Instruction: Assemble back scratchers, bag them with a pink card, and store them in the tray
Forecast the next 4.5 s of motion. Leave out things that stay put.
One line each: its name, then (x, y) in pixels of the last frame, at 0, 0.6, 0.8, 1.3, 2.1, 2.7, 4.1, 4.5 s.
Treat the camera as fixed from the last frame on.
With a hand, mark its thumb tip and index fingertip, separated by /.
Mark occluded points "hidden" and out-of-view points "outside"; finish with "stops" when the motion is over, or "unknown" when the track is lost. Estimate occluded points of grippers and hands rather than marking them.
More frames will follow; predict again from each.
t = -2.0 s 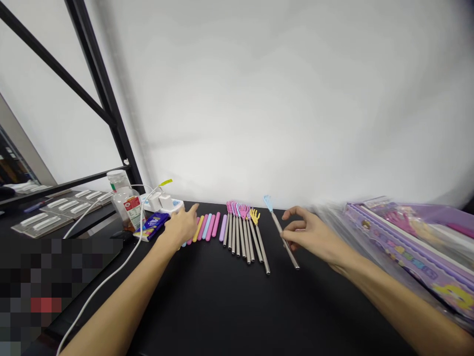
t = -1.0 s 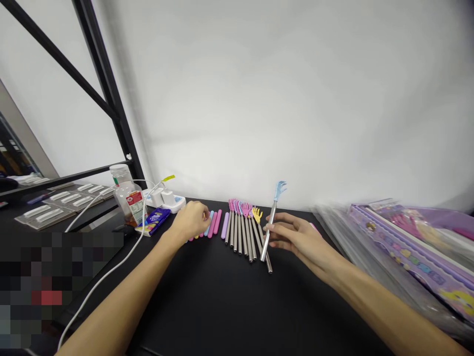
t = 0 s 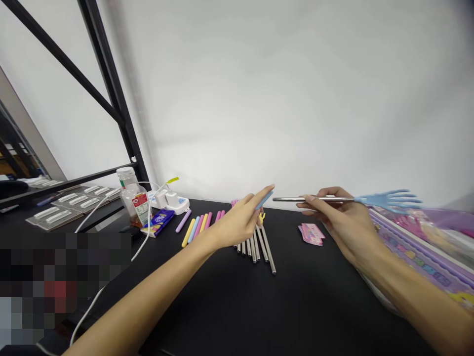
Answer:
metal scratcher rod with blue claw: (341, 200) (336, 223) (341, 220) (334, 224) (307, 221) (301, 229) (289, 230) (281, 227)
light blue handle grip: (263, 201) (267, 226) (265, 224) (268, 230) (256, 225) (268, 226) (218, 212) (195, 211)
left hand: (262, 210)/(272, 188) (273, 226)/(278, 218) (271, 225)/(275, 219) (274, 234)/(273, 231) (268, 229)/(265, 232) (268, 231)/(268, 225) (264, 223)/(269, 217) (257, 220)/(258, 215)
right hand: (306, 196)/(317, 198) (307, 221)/(304, 221) (313, 218)/(309, 216) (314, 223)/(309, 222) (340, 208)/(334, 204) (320, 235)/(310, 238) (317, 240)/(312, 243) (329, 237)/(323, 241)

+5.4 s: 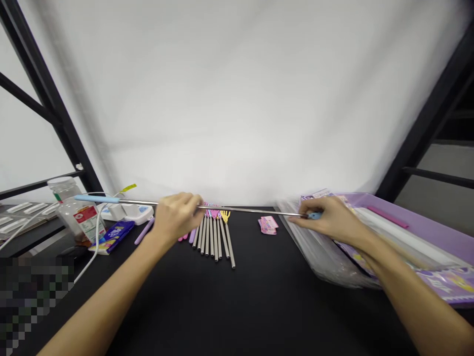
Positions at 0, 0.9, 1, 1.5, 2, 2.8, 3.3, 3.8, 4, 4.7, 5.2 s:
metal scratcher rod with blue claw: (218, 208) (244, 226) (244, 227) (252, 224) (252, 236) (230, 211) (228, 218) (220, 215) (217, 217) (239, 212) (237, 226)
light blue handle grip: (97, 199) (184, 225) (184, 225) hidden hidden (146, 200) (126, 208) (103, 205) (99, 204) (154, 205) (163, 217)
left hand: (204, 204)/(201, 208) (231, 230)/(230, 232) (230, 230)/(230, 232) (222, 226)/(221, 222) (242, 238)/(240, 233) (198, 205)/(201, 206) (214, 218)/(220, 215) (207, 212)/(208, 212) (210, 214)/(212, 213) (210, 215)/(209, 210) (213, 219)/(212, 228)
right hand: (284, 220)/(300, 224) (262, 231)/(275, 235) (262, 232)/(274, 236) (270, 233)/(278, 234) (252, 242)/(259, 245) (273, 222)/(277, 229) (261, 231)/(266, 231) (269, 225)/(278, 230) (265, 228)/(273, 232) (279, 221)/(289, 225) (265, 236)/(279, 240)

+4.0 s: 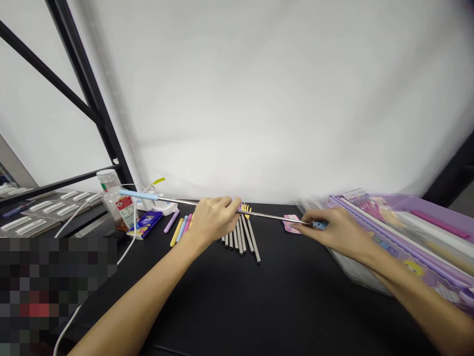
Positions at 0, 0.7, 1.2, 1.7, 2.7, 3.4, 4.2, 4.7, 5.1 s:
metal scratcher rod with blue claw: (243, 212) (264, 208) (263, 222) (278, 213) (283, 211) (246, 206) (297, 213) (299, 225) (298, 224)
light blue handle grip: (139, 194) (183, 197) (192, 209) (207, 207) (236, 204) (149, 193) (246, 208) (273, 222) (270, 224)
left hand: (236, 208)/(238, 207) (236, 209)/(234, 205) (239, 214)/(238, 222) (239, 214)/(239, 209) (240, 207)/(242, 205) (247, 206)/(243, 211) (246, 211)/(241, 207) (272, 225)/(270, 220) (268, 228)/(268, 221)
right hand: (293, 225)/(301, 230) (307, 219)/(318, 225) (292, 233)/(307, 239) (309, 222)/(321, 227) (299, 222)/(315, 230) (306, 219)/(323, 227) (313, 220)/(326, 226) (308, 212)/(301, 210) unknown

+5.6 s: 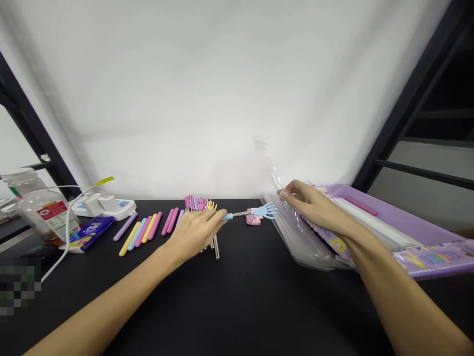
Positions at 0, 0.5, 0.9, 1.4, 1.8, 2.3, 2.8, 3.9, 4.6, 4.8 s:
metal scratcher rod with blue claw: (252, 212) (238, 206) (245, 222) (240, 213) (239, 211) (240, 206) (246, 200) (267, 188) (270, 173) (260, 177)
light blue handle grip: (226, 217) (213, 211) (220, 223) (218, 219) (217, 219) (216, 218) (214, 218) (239, 218) (251, 205) (248, 213)
clear plastic bag: (280, 188) (277, 171) (289, 166) (295, 164) (299, 162) (299, 177) (293, 179) (265, 194) (262, 193) (258, 192)
left hand: (224, 222)/(223, 216) (211, 215)/(212, 208) (217, 225)/(218, 221) (215, 221)/(216, 216) (214, 223)/(216, 216) (215, 222)/(216, 215) (223, 219)/(220, 206) (239, 236)/(240, 236) (238, 250)/(235, 230) (233, 237)/(236, 236)
right hand: (281, 194)/(285, 198) (276, 190)/(288, 167) (273, 185)/(279, 193) (269, 186)/(280, 199) (272, 184)/(279, 197) (267, 189)/(269, 196) (247, 202)/(243, 210) (253, 198)/(249, 192) (250, 202)/(250, 186) (247, 209)/(244, 191)

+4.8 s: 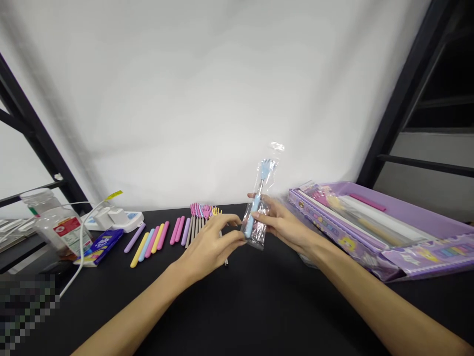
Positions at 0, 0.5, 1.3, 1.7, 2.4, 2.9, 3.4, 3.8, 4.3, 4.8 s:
metal scratcher rod with blue claw: (262, 181) (244, 192) (236, 249) (241, 266) (242, 269) (243, 272) (242, 271) (243, 275) stops
light blue handle grip: (253, 217) (245, 231) (266, 310) (261, 325) (253, 329) (254, 333) (254, 332) (249, 339) (244, 343) (242, 336)
clear plastic bag: (261, 196) (248, 207) (254, 277) (253, 288) (251, 289) (251, 291) (251, 290) (249, 295) (246, 295) (247, 292)
small pink card: (257, 220) (257, 220) (257, 220) (257, 220) (257, 219) (257, 219) (260, 202) (238, 223) (242, 215) (242, 220)
left hand: (240, 241)/(243, 240) (245, 238)/(233, 224) (226, 219)/(217, 209) (236, 238)/(229, 214) (241, 241)/(236, 217) (243, 244)/(238, 218) (242, 243)/(235, 214) (244, 245)/(236, 209) (245, 247)/(238, 206) (246, 243)/(233, 204)
right hand: (252, 213)/(248, 195) (243, 226)/(238, 210) (256, 301)/(257, 284) (255, 225)/(256, 225) (261, 226)/(252, 209) (256, 227)/(253, 211) (258, 210)/(255, 203) (247, 222)/(245, 218) (245, 213)/(248, 215) (244, 219)/(245, 211)

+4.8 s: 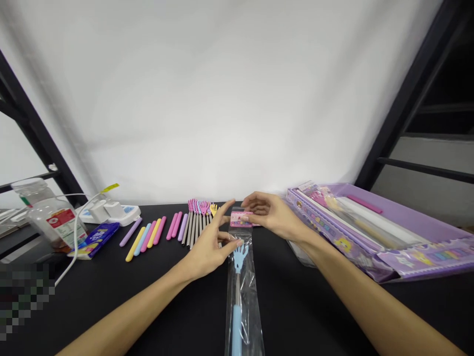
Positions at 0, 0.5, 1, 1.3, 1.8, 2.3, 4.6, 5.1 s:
metal scratcher rod with blue claw: (238, 274) (240, 265) (242, 259) (240, 235) (333, 176) (335, 209) (343, 209) (343, 209)
light blue handle grip: (237, 332) (242, 323) (249, 318) (264, 288) (360, 208) (355, 233) (372, 236) (372, 236)
clear plastic bag: (243, 289) (247, 285) (251, 282) (260, 267) (348, 194) (350, 222) (361, 222) (361, 222)
small pink card: (241, 218) (241, 218) (235, 213) (223, 193) (322, 145) (322, 185) hidden hidden
left hand: (244, 240)/(232, 201) (243, 233)/(228, 197) (241, 228)/(230, 196) (232, 203)/(223, 185) (306, 204)/(305, 191) (326, 219)/(329, 206) unknown
right hand: (242, 217)/(244, 209) (243, 212)/(243, 210) (237, 216)/(246, 201) (240, 226)/(254, 221) (332, 183)/(338, 180) (345, 217)/(339, 204) unknown

